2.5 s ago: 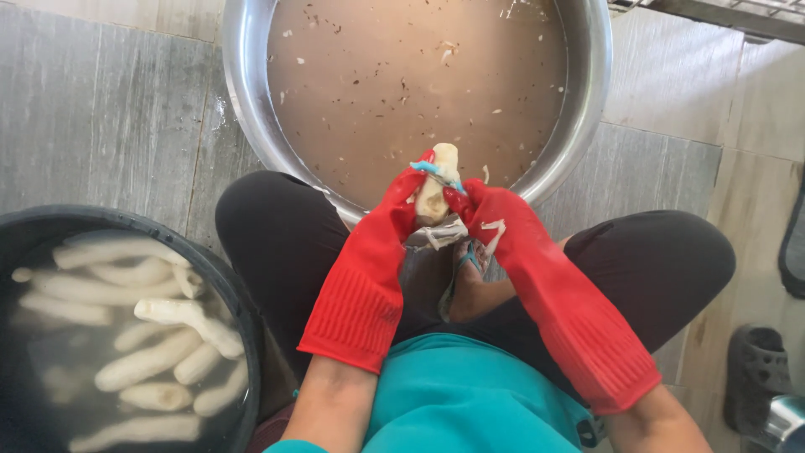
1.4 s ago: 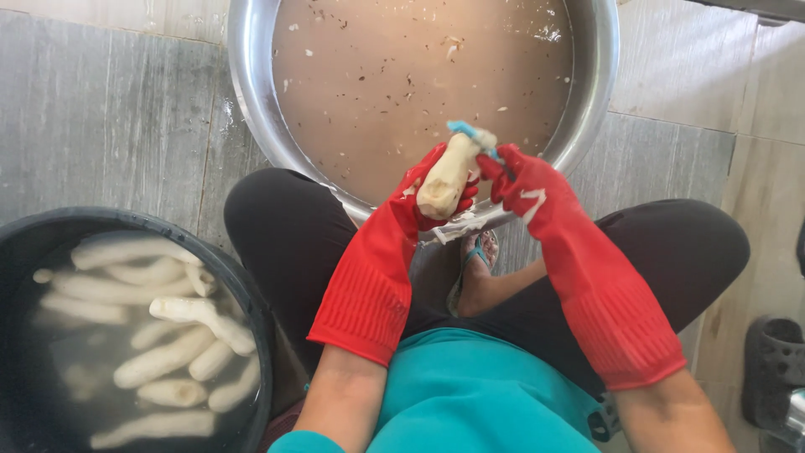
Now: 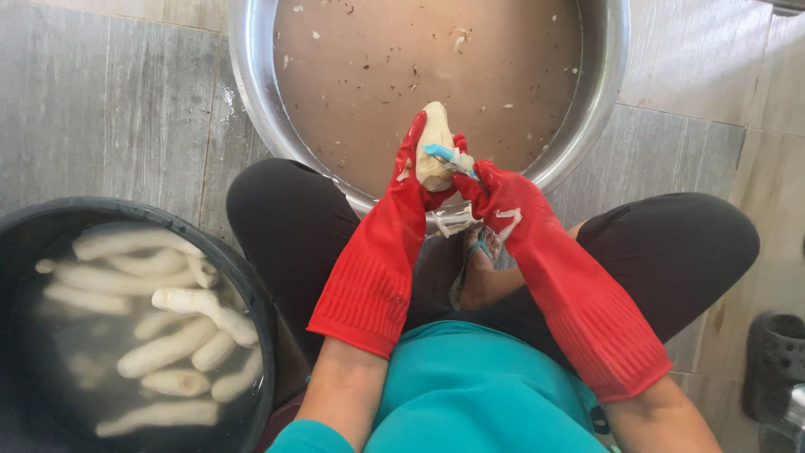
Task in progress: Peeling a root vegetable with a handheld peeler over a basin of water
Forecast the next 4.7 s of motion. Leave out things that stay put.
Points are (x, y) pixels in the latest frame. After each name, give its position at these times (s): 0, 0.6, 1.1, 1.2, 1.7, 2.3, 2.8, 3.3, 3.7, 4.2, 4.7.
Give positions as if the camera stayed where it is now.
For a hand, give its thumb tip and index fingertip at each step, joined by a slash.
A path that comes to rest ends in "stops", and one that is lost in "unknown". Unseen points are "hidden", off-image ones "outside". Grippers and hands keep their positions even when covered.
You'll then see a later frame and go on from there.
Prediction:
pale root vegetable: (434, 146) (426, 146) (431, 157) (424, 153) (420, 157) (422, 149) (423, 144) (423, 153) stops
blue handheld peeler: (453, 160) (465, 154) (477, 143) (469, 134) (448, 149) (446, 151) (455, 140) (444, 157) (454, 147) (442, 152) (454, 145)
left hand: (458, 136)/(459, 118) (410, 124)/(440, 130) (398, 137)/(426, 138) (395, 136)/(428, 134) (418, 142)/(430, 126) (390, 140)/(421, 134) (401, 128)/(430, 130) (396, 140)/(422, 133) (394, 139)/(420, 140) (392, 137)/(420, 142) (396, 136)/(426, 137)
right hand: (466, 185)/(473, 180) (475, 191)/(473, 175) (469, 161)/(465, 182) (467, 163)/(462, 180) (477, 177)/(466, 167) (464, 176)/(455, 174) (462, 166)/(454, 172) (455, 175)/(454, 183) (460, 172)/(454, 180) (429, 176)/(440, 178) (459, 171)/(452, 167)

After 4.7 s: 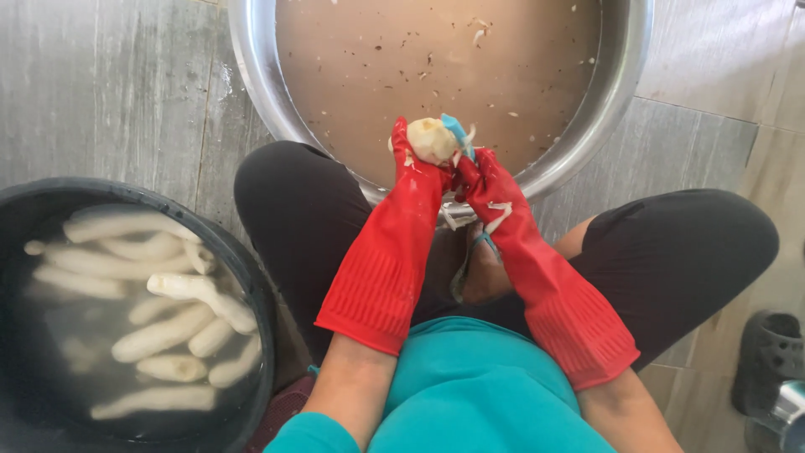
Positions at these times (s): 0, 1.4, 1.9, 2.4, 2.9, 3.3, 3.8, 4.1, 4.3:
pale root vegetable: (428, 141) (441, 102) (427, 124) (435, 126) (435, 131) (440, 133) stops
blue handheld peeler: (460, 136) (498, 81) (448, 147) (464, 137) (457, 143) (472, 135) (481, 132) (474, 135) (492, 128)
left hand: (398, 123)/(429, 125) (429, 79)/(445, 65) (411, 112)/(416, 111) (427, 105)/(419, 110) (413, 118)/(442, 102) (419, 109)/(452, 107) (415, 115)/(451, 114) (417, 116)/(454, 113) (426, 119)/(439, 102)
right hand: (464, 164)/(457, 159) (498, 111)/(480, 117) (454, 167)/(460, 164) (460, 159)/(471, 175) (461, 161)/(469, 172) (469, 159)/(475, 167) (467, 165)/(474, 176) (476, 150)/(465, 134) (481, 160)/(478, 160)

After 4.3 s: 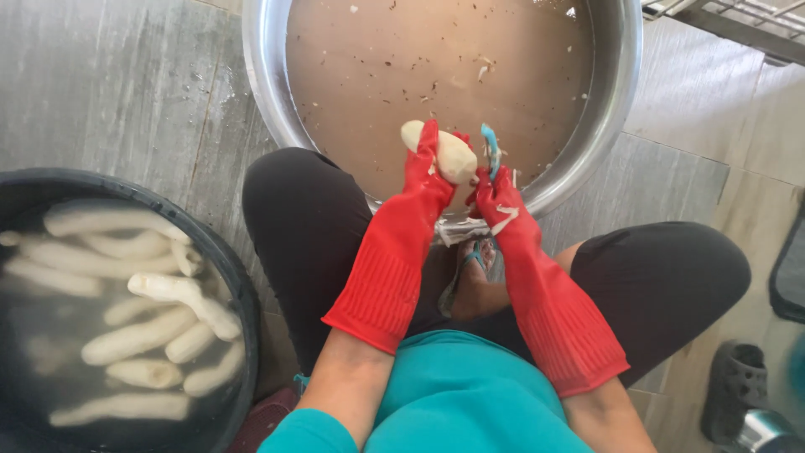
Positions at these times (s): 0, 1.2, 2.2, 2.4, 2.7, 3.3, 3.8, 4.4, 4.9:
pale root vegetable: (444, 151) (433, 149) (458, 145) (464, 153) (460, 157) (452, 172) (436, 169) (452, 153) (456, 141)
blue handheld peeler: (492, 148) (465, 160) (469, 159) (474, 155) (468, 165) (474, 148) (442, 192) (478, 135) (456, 142)
left hand: (427, 135)/(441, 121) (417, 124)/(423, 136) (437, 120)/(459, 128) (441, 120)/(478, 142) (444, 142)/(471, 158) (449, 150)/(470, 169) (430, 153)/(445, 145) (449, 161)/(460, 139) (465, 146)/(468, 138)
right hand: (479, 179)/(477, 178) (465, 185)/(476, 190) (484, 180)/(491, 185) (492, 191)/(500, 190) (474, 184)/(492, 196) (484, 177)/(496, 185) (464, 191)/(475, 204) (478, 159)/(491, 170) (462, 162)/(479, 159)

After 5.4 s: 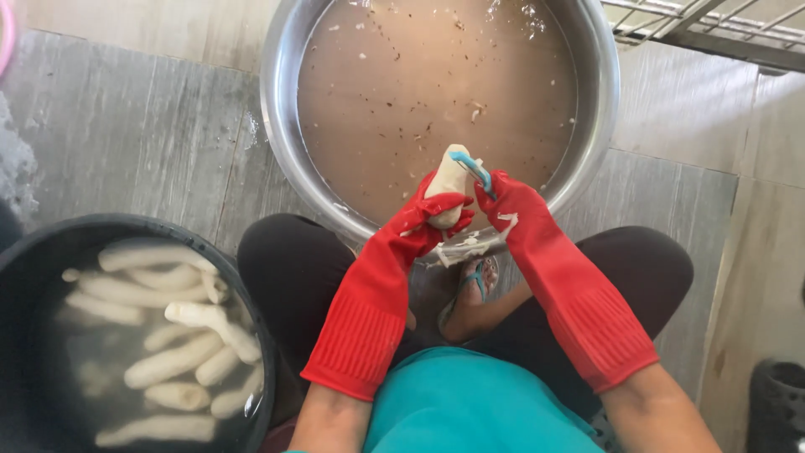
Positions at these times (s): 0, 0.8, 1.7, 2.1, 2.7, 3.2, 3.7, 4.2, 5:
pale root vegetable: (449, 185) (446, 190) (372, 193) (405, 185) (438, 187) (431, 182) (428, 183) (433, 189) (437, 191)
blue handheld peeler: (475, 170) (455, 178) (545, 168) (518, 138) (474, 158) (444, 196) (439, 205) (442, 205) (448, 196)
left hand: (455, 197)/(457, 178) (461, 215)/(441, 170) (394, 209)/(363, 193) (412, 175)/(416, 193) (424, 172)/(443, 173) (424, 152)/(427, 176) (416, 180)/(425, 171) (424, 177)/(428, 170) (422, 175)/(439, 170)
right hand: (473, 190)/(491, 190) (462, 201)/(478, 192) (513, 194)/(522, 190) (491, 155)/(496, 160) (463, 182)/(471, 184) (453, 221)/(465, 220) (448, 231)/(457, 228) (450, 227)/(456, 228) (457, 222)/(461, 225)

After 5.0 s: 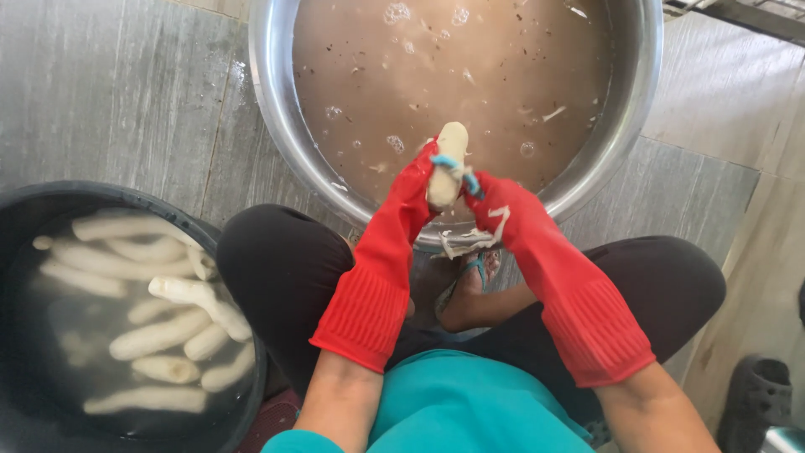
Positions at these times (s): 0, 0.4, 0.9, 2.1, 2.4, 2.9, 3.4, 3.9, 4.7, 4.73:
pale root vegetable: (447, 166) (446, 160) (447, 162) (454, 170) (457, 174) (460, 175) (461, 174) (464, 172) (451, 167) (451, 166)
blue handheld peeler: (459, 172) (462, 172) (476, 148) (489, 142) (460, 171) (489, 139) (466, 166) (505, 132) (467, 168) (467, 166)
left hand: (432, 149)/(449, 144) (433, 146)/(447, 144) (431, 145)/(450, 142) (445, 150)/(458, 158) (441, 157)/(450, 154) (451, 160)/(456, 156) (465, 181)/(447, 153) (480, 179)/(457, 151) (436, 150)/(454, 154) (435, 149)/(455, 154)
right hand: (467, 201)/(470, 203) (466, 199)/(469, 203) (475, 184)/(479, 189) (487, 167)/(499, 173) (468, 201)/(478, 203) (497, 172)/(503, 171) (488, 197)/(490, 185) (513, 165)/(519, 169) (469, 199)/(478, 201) (471, 197)/(481, 197)

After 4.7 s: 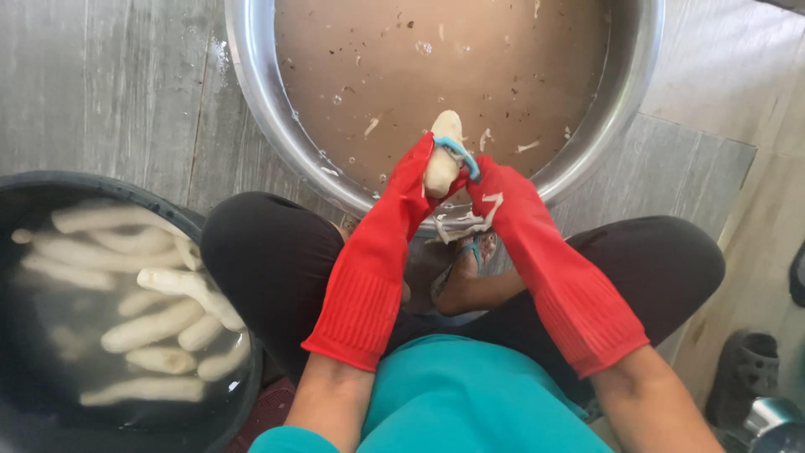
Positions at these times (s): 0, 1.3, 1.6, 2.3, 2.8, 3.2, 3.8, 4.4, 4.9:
pale root vegetable: (444, 154) (454, 156) (460, 155) (461, 157) (464, 156) (465, 161) (442, 142) (417, 132) (442, 137)
blue handheld peeler: (460, 154) (472, 140) (500, 112) (502, 120) (499, 115) (490, 112) (455, 167) (458, 157) (467, 155)
left hand: (428, 135)/(448, 141) (438, 139)/(463, 149) (443, 141)/(469, 150) (444, 143)/(464, 146) (445, 142)/(473, 151) (473, 142)/(479, 144) (426, 121)/(449, 123) (400, 124)/(423, 117) (436, 129)/(446, 121)
right hand: (464, 186)/(475, 185) (480, 164)/(491, 175) (494, 145)/(499, 145) (498, 149)/(505, 159) (497, 152)/(498, 160) (480, 141)/(483, 147) (460, 195)/(473, 188) (452, 183)/(458, 198) (470, 195)/(475, 194)

